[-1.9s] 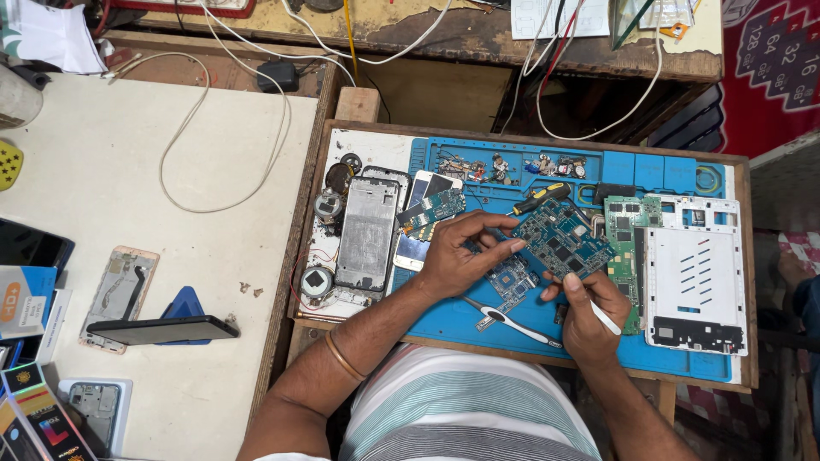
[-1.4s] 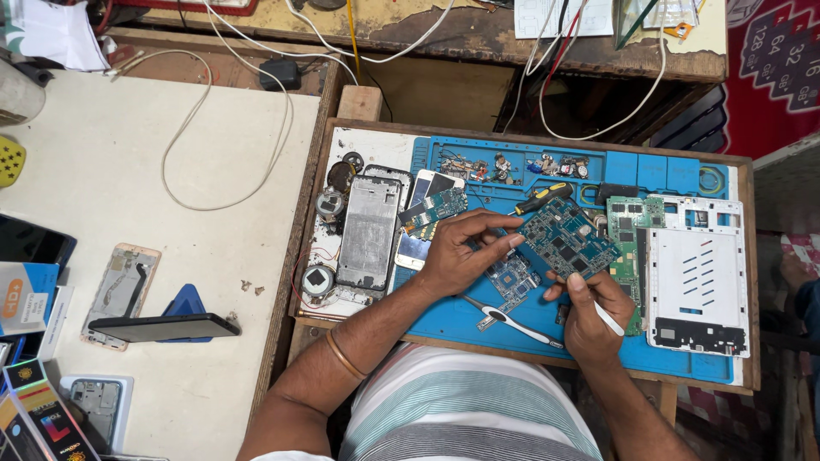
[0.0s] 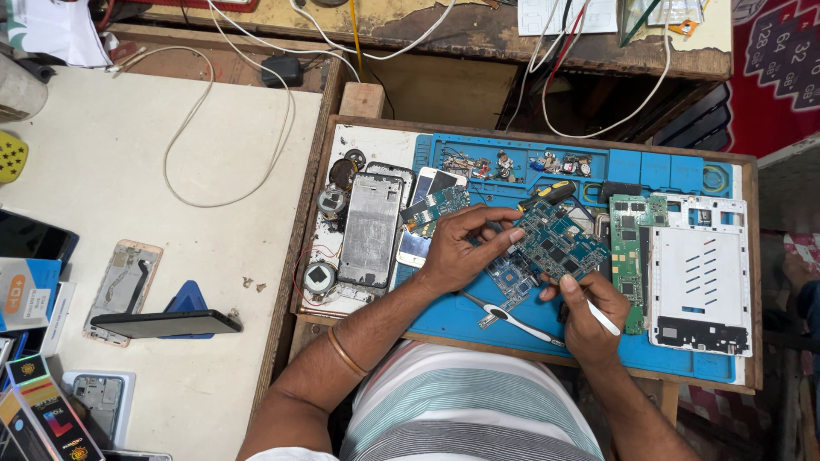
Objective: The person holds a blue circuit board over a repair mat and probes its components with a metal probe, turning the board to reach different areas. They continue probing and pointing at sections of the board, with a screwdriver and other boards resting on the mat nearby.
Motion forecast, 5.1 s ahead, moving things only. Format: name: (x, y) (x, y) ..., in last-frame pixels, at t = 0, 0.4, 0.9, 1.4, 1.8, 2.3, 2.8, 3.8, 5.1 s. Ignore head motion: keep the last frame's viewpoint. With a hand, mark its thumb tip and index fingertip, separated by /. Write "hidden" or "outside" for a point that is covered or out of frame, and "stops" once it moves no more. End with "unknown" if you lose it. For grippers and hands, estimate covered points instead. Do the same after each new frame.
large blue circuit board: (559, 242) (559, 242) (554, 246) (546, 253) (535, 263) (516, 249) stops
metal tweezer-like probe: (594, 310) (596, 310) (592, 308) (587, 313) (598, 309) (586, 304) (581, 286) stops
left hand: (516, 238)/(519, 219) (514, 239)/(520, 224) (511, 234)/(518, 211) (511, 233)/(519, 209) (522, 311)/(537, 214) (528, 292)/(528, 221) (525, 284)/(523, 218) (527, 280)/(525, 221) (529, 280)/(528, 224)
right hand: (567, 280)/(552, 282) (569, 279)/(555, 283) (563, 282)/(548, 283) (558, 286)/(544, 290) (568, 291)/(549, 292) (565, 284)/(550, 286) (569, 285)/(566, 264) (574, 280)/(566, 264) (569, 283)/(559, 272)

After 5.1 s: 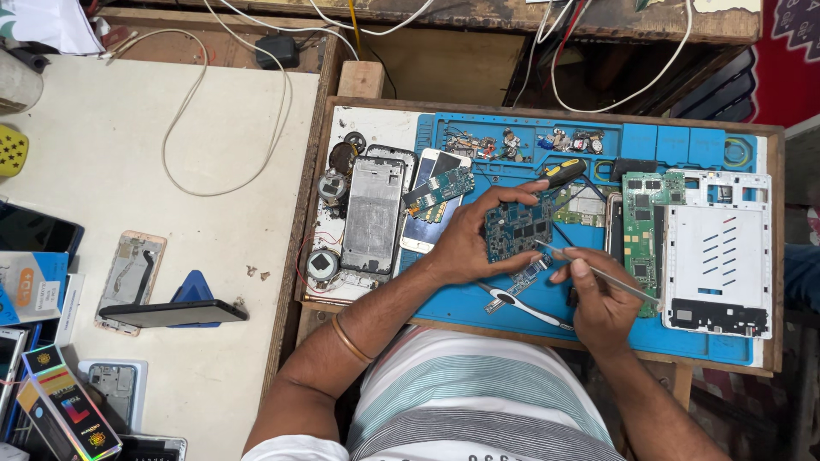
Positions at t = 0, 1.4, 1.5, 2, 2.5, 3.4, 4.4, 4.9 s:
large blue circuit board: (519, 229) (521, 227) (527, 237) (505, 201) (508, 208) (503, 218) stops
metal tweezer-like probe: (597, 271) (595, 273) (603, 269) (601, 263) (587, 273) (576, 280) (581, 293) (580, 292)
left hand: (537, 264)/(536, 206) (539, 266)/(543, 198) (539, 275)/(547, 202) (519, 227)/(508, 156) (520, 231)/(523, 176) (517, 230)/(521, 188) (513, 217)/(520, 194) (515, 213)/(528, 204)
right hand: (580, 265)/(569, 254) (581, 265)/(574, 251) (587, 261)/(583, 246) (588, 259)/(585, 242) (581, 271)/(585, 253) (566, 277)/(564, 262) (558, 280)/(553, 267) (555, 282)/(549, 269)

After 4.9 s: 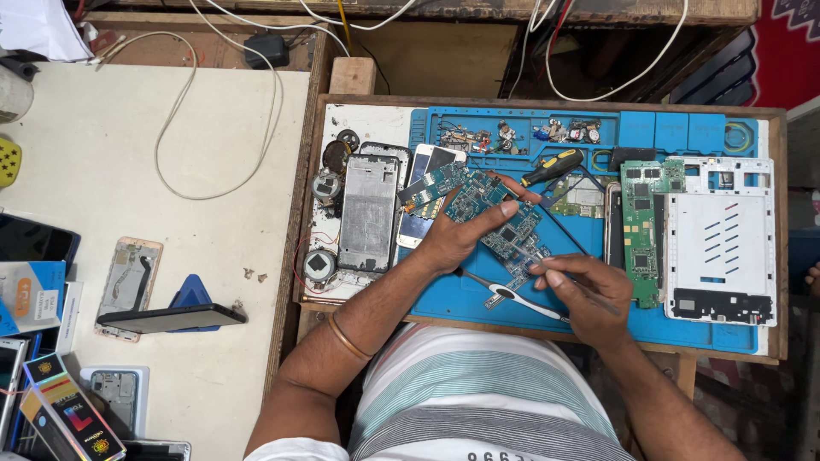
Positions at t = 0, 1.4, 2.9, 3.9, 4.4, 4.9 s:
large blue circuit board: (493, 211) (531, 238) (544, 234) (532, 205) (532, 203) (519, 186)
metal tweezer-like probe: (582, 284) (596, 278) (607, 269) (589, 291) (572, 293) (575, 263)
left hand: (512, 207)/(526, 196) (523, 226)/(528, 198) (543, 273)/(536, 201) (537, 248)/(517, 174) (537, 246)/(519, 173) (529, 227)/(504, 157)
right hand: (556, 275)/(549, 262) (571, 258)/(555, 259) (586, 250)/(570, 249) (608, 269)/(590, 252) (551, 271)/(541, 269) (567, 268)/(576, 259)

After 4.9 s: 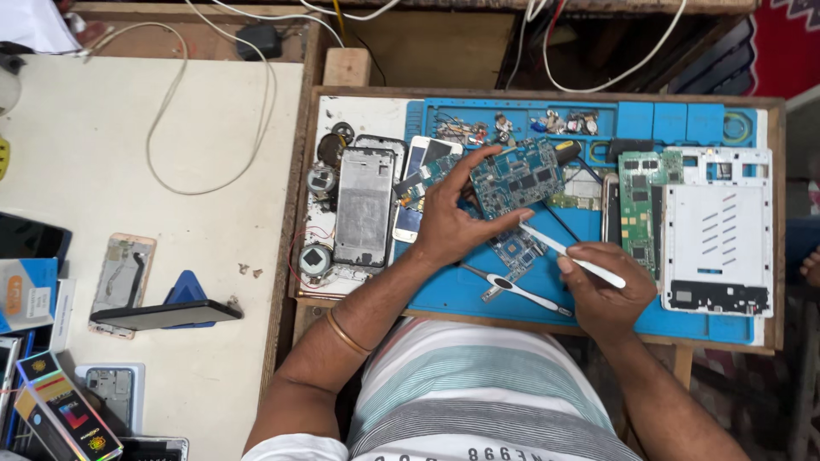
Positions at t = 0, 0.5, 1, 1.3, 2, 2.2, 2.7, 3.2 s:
large blue circuit board: (516, 178) (525, 198) (534, 230) (532, 221) (526, 200) (527, 197) (536, 221) (540, 238)
metal tweezer-like probe: (573, 256) (579, 246) (579, 277) (603, 260) (591, 259) (605, 255) (610, 264) (603, 277)
left hand: (526, 220)/(501, 149) (529, 239)/(515, 168) (535, 262)/(536, 198) (532, 259)/(528, 194) (530, 240)/(517, 170) (528, 237)/(512, 164) (528, 264)/(528, 189) (525, 275)/(535, 203)
right hand: (564, 261)/(573, 252) (598, 268)/(589, 247) (567, 268)/(571, 268) (591, 256)/(588, 255) (587, 248)/(580, 248) (598, 249)/(589, 240) (595, 245)/(580, 232) (583, 248)/(552, 259)

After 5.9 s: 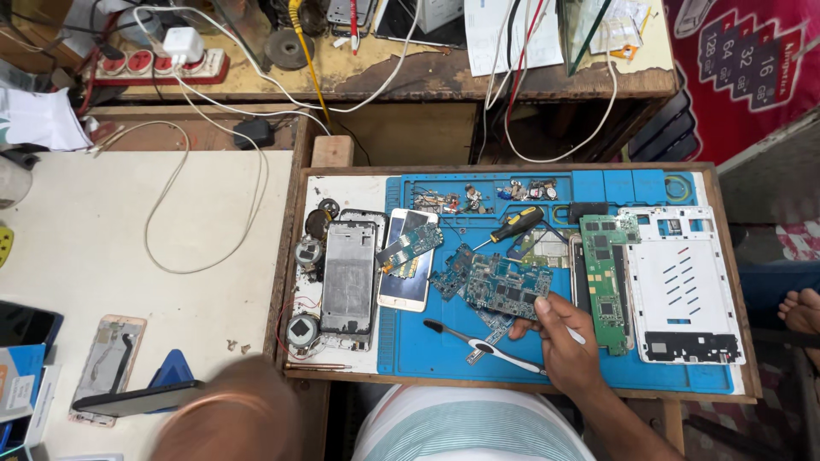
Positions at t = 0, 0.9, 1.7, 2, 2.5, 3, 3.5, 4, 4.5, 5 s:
large blue circuit board: (509, 287) (527, 283) (484, 243) (492, 260) (497, 261) (502, 266) (502, 270) (502, 266) (490, 261) (511, 289)
metal tweezer-like probe: (568, 328) (588, 318) (552, 315) (554, 313) (563, 308) (561, 310) (564, 304) (554, 310) (575, 308) (573, 325)
left hand: outside (521, 329)/(519, 250) (492, 275)/(475, 214) (495, 291)/(487, 229) (501, 296)/(498, 231) (505, 302)/(503, 238) (505, 304)/(509, 241) (506, 299)/(505, 240) (495, 300)/(491, 229) (503, 335)/(513, 258)
right hand: (543, 302)/(515, 306) (567, 292)/(547, 300) (553, 327)/(541, 289) (554, 319)/(539, 287) (558, 306)/(540, 285) (555, 307)/(546, 293) (557, 305)/(551, 285) (548, 309)/(541, 292) (564, 300)/(549, 284) (549, 306)/(537, 317)

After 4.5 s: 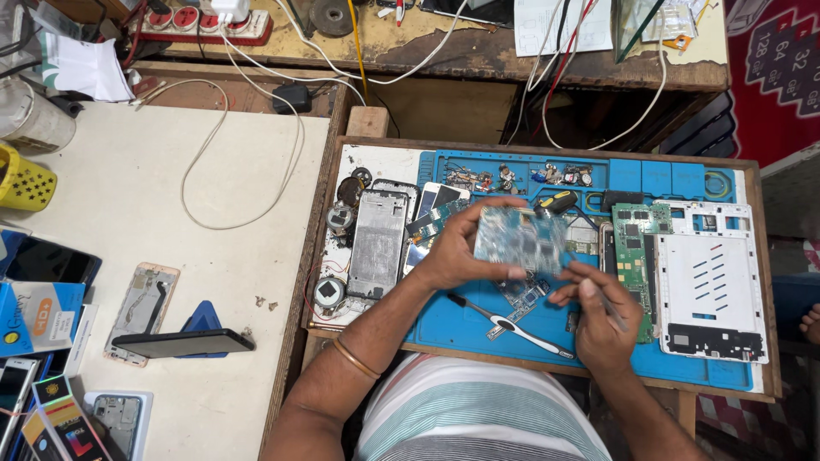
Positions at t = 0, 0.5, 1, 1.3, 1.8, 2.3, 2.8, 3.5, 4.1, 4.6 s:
large blue circuit board: (520, 239) (536, 270) (536, 275) (531, 267) (523, 244) (524, 250) (521, 248) (509, 227) (521, 242) (520, 240)
metal tweezer-like probe: (598, 295) (595, 311) (594, 313) (589, 307) (584, 299) (594, 288) (600, 288) (583, 298) (582, 287) (579, 288)
left hand: (522, 278)/(525, 208) (527, 312)/(543, 239) (526, 320)/(546, 248) (528, 308)/(541, 236) (532, 281)/(530, 214) (534, 293)/(535, 227) (531, 290)/(531, 223) (526, 263)/(509, 198) (532, 278)/(527, 214) (531, 273)/(527, 212)
right hand: (588, 285)/(574, 269) (573, 290)/(558, 301) (572, 295)/(561, 309) (567, 294)/(558, 292) (581, 302)/(573, 268) (592, 287)/(578, 266) (594, 283)/(582, 268) (578, 292)/(567, 280) (579, 290)/(574, 270) (573, 291)/(569, 276)

